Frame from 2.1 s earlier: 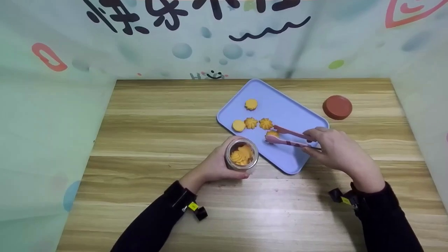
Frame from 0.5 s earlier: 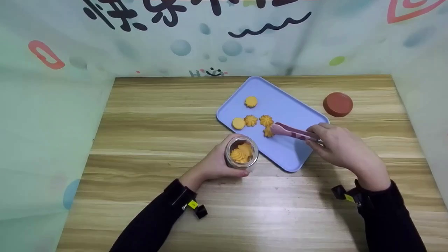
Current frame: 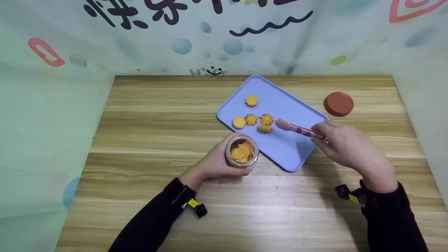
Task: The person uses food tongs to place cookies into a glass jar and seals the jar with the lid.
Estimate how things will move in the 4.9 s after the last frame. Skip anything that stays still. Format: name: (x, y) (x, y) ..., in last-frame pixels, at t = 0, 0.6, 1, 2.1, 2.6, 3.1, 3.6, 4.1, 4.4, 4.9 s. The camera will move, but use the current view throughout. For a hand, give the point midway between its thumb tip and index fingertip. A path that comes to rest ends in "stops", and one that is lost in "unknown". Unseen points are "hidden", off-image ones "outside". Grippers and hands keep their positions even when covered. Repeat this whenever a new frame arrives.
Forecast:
pink food tongs: (308, 132) (295, 140) (290, 144) (283, 148) (281, 150) (282, 152) (287, 141) (295, 126) (295, 126) (294, 129)
swirled golden cookie: (265, 129) (265, 129) (261, 139) (243, 144) (242, 148) stops
right hand: (311, 132) (295, 137) (290, 143) (283, 145) (277, 146) (278, 148) (284, 138) (294, 122) (294, 124) (292, 126)

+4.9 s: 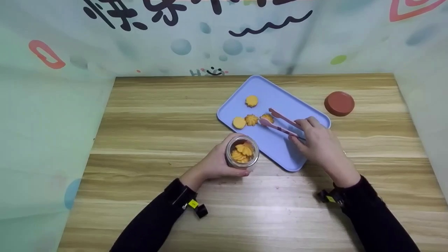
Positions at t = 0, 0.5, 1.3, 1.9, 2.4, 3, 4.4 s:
pink food tongs: (294, 130) (294, 130) (294, 129) (293, 130) (294, 141) (289, 153) (288, 150)
swirled golden cookie: (267, 120) (267, 120) (268, 119) (260, 120) (250, 129) (243, 146) (243, 149)
right hand: (292, 126) (293, 128) (294, 127) (293, 127) (291, 138) (284, 151) (284, 147)

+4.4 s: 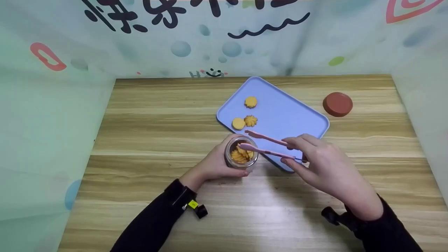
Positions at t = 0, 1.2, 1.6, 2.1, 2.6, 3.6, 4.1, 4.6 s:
pink food tongs: (287, 150) (280, 107) (278, 105) (276, 108) (276, 110) (276, 111) (281, 104) (284, 134)
scalloped golden cookie: (251, 102) (251, 102) (251, 102) (251, 102) (251, 102) (247, 103) (248, 94) (237, 135)
right hand: (283, 147) (278, 104) (276, 104) (274, 106) (272, 108) (272, 110) (276, 103) (281, 133)

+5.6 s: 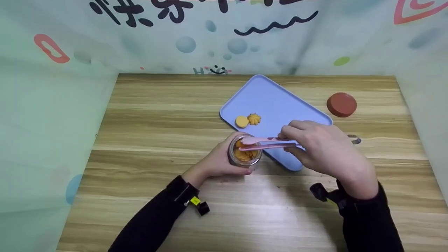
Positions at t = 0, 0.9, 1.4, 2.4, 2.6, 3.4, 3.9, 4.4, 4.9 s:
pink food tongs: (290, 142) (289, 143) (292, 119) (285, 122) (285, 123) (285, 122) (290, 119) (300, 117) (299, 142)
swirled golden cookie: (254, 119) (254, 119) (254, 119) (254, 119) (254, 119) (254, 118) (257, 115) (259, 111) (248, 143)
right hand: (282, 140) (281, 140) (283, 117) (283, 120) (282, 122) (283, 121) (288, 117) (298, 117) (293, 140)

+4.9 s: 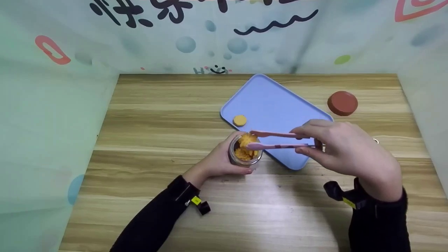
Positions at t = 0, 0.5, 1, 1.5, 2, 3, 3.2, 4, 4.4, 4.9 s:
pink food tongs: (300, 141) (293, 146) (293, 150) (293, 151) (289, 147) (278, 119) (279, 116) (269, 123) (268, 126) (280, 117)
round golden cookie: (239, 120) (239, 120) (239, 120) (239, 120) (239, 120) (239, 120) (239, 120) (239, 120) (241, 119) (249, 112)
right hand: (293, 139) (284, 144) (282, 149) (283, 149) (280, 147) (272, 116) (273, 112) (265, 121) (267, 124) (278, 116)

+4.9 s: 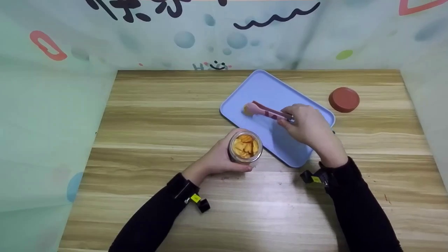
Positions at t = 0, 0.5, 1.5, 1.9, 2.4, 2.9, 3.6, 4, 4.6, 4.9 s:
pink food tongs: (280, 115) (297, 110) (298, 142) (298, 141) (299, 141) (293, 145) (295, 141) (300, 118) (299, 103) (298, 112)
round golden cookie: (249, 110) (254, 102) (247, 149) stops
right hand: (278, 114) (295, 110) (291, 142) (292, 141) (293, 141) (289, 145) (288, 141) (295, 117) (298, 100) (295, 109)

